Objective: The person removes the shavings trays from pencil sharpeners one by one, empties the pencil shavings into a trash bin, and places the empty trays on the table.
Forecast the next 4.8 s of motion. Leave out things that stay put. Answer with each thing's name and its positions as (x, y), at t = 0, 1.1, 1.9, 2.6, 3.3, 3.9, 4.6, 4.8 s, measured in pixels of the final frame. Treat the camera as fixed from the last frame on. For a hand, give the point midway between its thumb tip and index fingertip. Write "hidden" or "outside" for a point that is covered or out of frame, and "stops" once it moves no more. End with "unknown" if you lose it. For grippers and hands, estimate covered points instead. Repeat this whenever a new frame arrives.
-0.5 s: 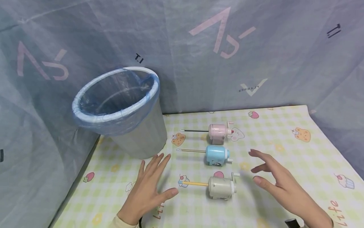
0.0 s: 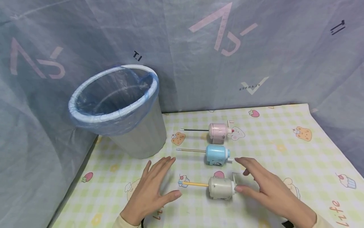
grey-green pencil sharpener with yellow pencil: (221, 188) (221, 188) (221, 187) (221, 188) (221, 188) (223, 187) (226, 183) (226, 182)
left hand: (180, 173) (186, 176) (189, 177) (189, 181) (191, 186) (191, 185) (186, 179) (186, 179)
right hand: (236, 173) (216, 186) (215, 188) (215, 188) (215, 189) (218, 188) (221, 185) (221, 185)

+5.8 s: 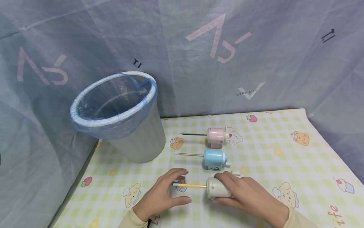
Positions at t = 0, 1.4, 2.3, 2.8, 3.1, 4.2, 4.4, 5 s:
left hand: (191, 185) (202, 188) (211, 196) (212, 196) (212, 196) (211, 198) (211, 198) (210, 201)

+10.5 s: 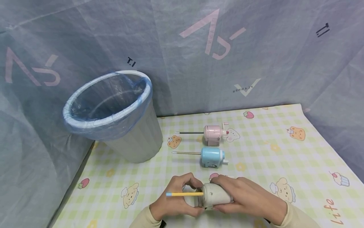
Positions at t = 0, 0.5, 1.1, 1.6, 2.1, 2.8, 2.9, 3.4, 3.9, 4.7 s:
clear grey shavings tray: (199, 199) (198, 199) (198, 197) (198, 196) (196, 193) (193, 187) (192, 186) (188, 182) (184, 180) (179, 174)
left hand: (203, 200) (202, 200) (195, 200) (195, 198) (192, 196) (188, 191) (188, 190) (184, 187) (179, 184) (174, 179)

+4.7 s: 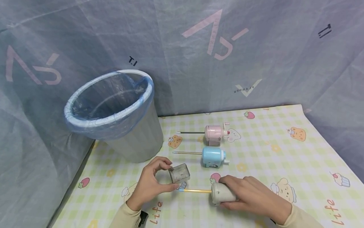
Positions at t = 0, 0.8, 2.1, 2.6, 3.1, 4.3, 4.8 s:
clear grey shavings tray: (180, 174) (180, 173) (179, 172) (171, 168) (161, 164) (137, 154) (128, 150)
left hand: (176, 178) (176, 179) (173, 173) (165, 170) (155, 165) (129, 159) (121, 154)

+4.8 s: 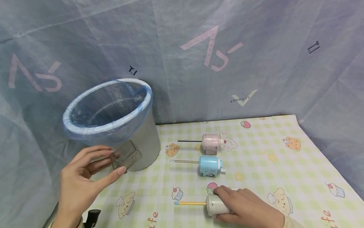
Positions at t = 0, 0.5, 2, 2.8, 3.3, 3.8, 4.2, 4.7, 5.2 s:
clear grey shavings tray: (126, 156) (106, 147) (92, 121) (94, 112) (96, 107) (97, 102) (98, 99) (100, 98) (102, 96)
left hand: (118, 161) (95, 153) (80, 125) (81, 117) (83, 112) (87, 108) (88, 104) (91, 104) (94, 100)

